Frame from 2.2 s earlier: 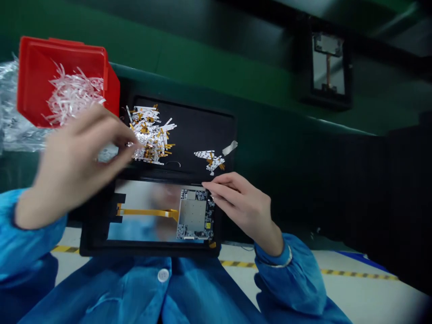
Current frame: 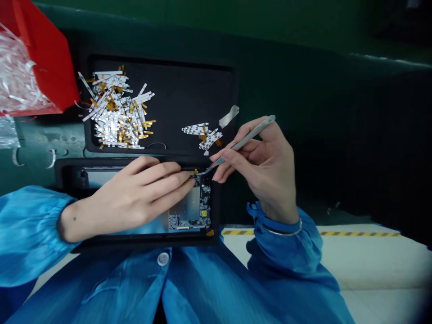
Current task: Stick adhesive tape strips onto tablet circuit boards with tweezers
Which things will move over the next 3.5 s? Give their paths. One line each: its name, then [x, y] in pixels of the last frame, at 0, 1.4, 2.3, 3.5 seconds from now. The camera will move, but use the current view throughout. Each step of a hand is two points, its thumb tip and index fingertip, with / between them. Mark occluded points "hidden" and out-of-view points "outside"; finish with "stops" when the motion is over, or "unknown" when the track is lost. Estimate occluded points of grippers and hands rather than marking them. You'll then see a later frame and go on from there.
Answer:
metal tweezers: [240, 145] [248, 248] [228, 247] [208, 255]
left hand: [174, 194]/[193, 183] [167, 189]/[196, 189] [203, 215]/[196, 217] [190, 220]/[193, 222]
right hand: [216, 150]/[238, 144] [231, 239]/[223, 246] [213, 231]/[215, 234] [204, 235]/[199, 237]

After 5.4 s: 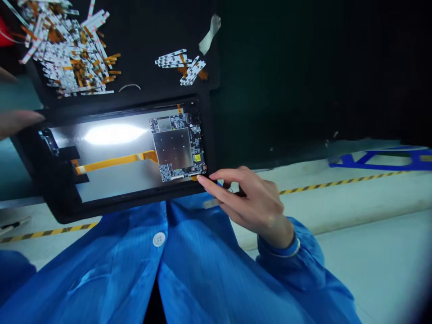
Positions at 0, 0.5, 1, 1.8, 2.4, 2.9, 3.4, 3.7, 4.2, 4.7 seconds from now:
metal tweezers: [223, 198] [228, 196] [305, 149] [246, 104] hidden hidden hidden hidden hidden [215, 53]
white adhesive strip with orange tab: hidden hidden hidden [161, 35] hidden [127, 105] [165, 121] [161, 120] [163, 120] hidden
right hand: [215, 182]/[199, 179] [220, 181]/[205, 175] [283, 151]/[281, 141] [225, 103]/[212, 87] unknown

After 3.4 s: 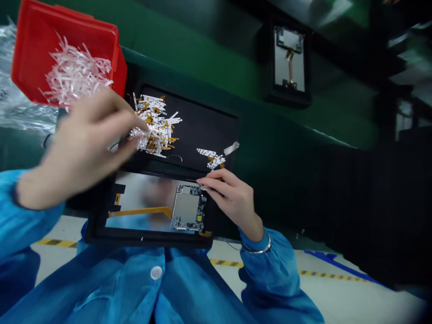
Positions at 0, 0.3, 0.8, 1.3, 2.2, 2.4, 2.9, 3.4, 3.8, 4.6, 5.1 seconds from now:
metal tweezers: hidden hidden hidden [241, 167] [241, 169] [243, 169] [235, 167] [236, 168] [236, 168] [242, 169] [268, 223]
left hand: [137, 142]/[149, 134] [176, 180]/[187, 178] [182, 181]/[184, 178] [187, 183]/[201, 179] [202, 178]/[199, 184] [202, 182]/[195, 188] [192, 194]/[199, 180] [185, 198]/[199, 191] [177, 200]/[196, 192] [179, 198]/[194, 191] [185, 193]/[200, 190]
right hand: [206, 183]/[196, 184] [205, 182]/[196, 183] [206, 187]/[195, 182] [235, 161]/[233, 172] [219, 172]/[231, 174] [219, 172]/[232, 174] [212, 172]/[229, 169] [214, 171]/[231, 170] [212, 172]/[231, 171] [220, 172]/[232, 171] [257, 217]/[252, 225]

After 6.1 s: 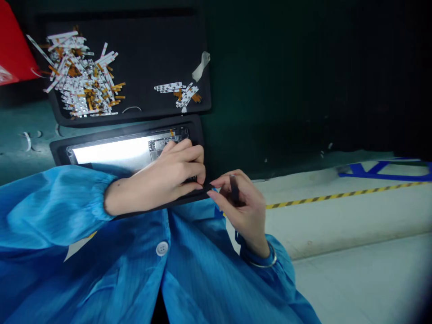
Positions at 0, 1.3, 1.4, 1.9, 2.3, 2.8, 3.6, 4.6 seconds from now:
metal tweezers: [228, 187] [197, 206] [196, 205] [194, 203] [194, 202] [191, 200] [212, 170] [244, 169]
left hand: [201, 182]/[198, 186] [169, 172]/[174, 176] [171, 173]/[177, 177] [169, 172]/[178, 177] [170, 175]/[180, 178] [167, 177]/[177, 183] [176, 188]/[182, 191] [153, 133]/[160, 135]
right hand: [207, 189]/[211, 188] [193, 193]/[188, 195] [193, 195]/[186, 194] [189, 196]/[189, 194] [189, 198]/[188, 195] [186, 198]/[189, 191] [187, 188]/[209, 174] [225, 170]/[230, 165]

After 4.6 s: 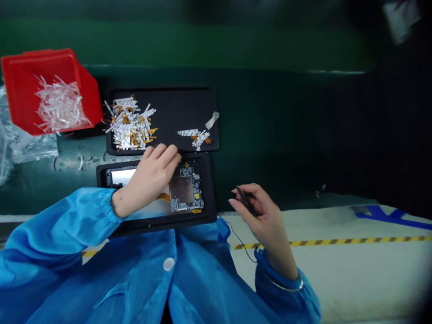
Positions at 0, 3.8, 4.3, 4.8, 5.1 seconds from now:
metal tweezers: [246, 202] hidden hidden [199, 101] [193, 92]
open tablet in black tray: [157, 192] outside stops
left hand: [173, 164]/[177, 165] [123, 180]/[145, 164] [152, 135]/[147, 136] [166, 97]/[172, 104] [169, 100]/[170, 105]
right hand: [229, 201]/[234, 196] outside/[220, 278] [234, 156]/[227, 164] [174, 117]/[180, 112] [161, 106]/[177, 100]

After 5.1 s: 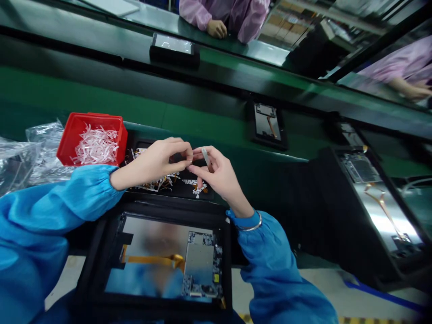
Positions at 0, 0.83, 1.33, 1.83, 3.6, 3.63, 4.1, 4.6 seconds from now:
metal tweezers: [207, 160] [206, 165] [205, 163] [206, 170] [232, 240] [232, 239] [248, 226] [266, 210]
white adhesive strip with orange tab: [190, 165] [188, 169] [184, 164] [181, 170] [204, 227] [206, 224] [208, 226] hidden
left hand: [190, 161]/[188, 163] [186, 164]/[181, 168] [184, 161]/[174, 166] [176, 165]/[168, 167] [180, 217]/[198, 218] [183, 220]/[201, 221] [192, 230]/[203, 230] [204, 234]/[219, 245]
right hand: [185, 166]/[193, 159] [188, 169]/[190, 170] [186, 171]/[186, 163] [193, 175]/[194, 177] [221, 228]/[212, 229] [221, 228]/[212, 229] [222, 227]/[212, 233] [260, 207]/[246, 223]

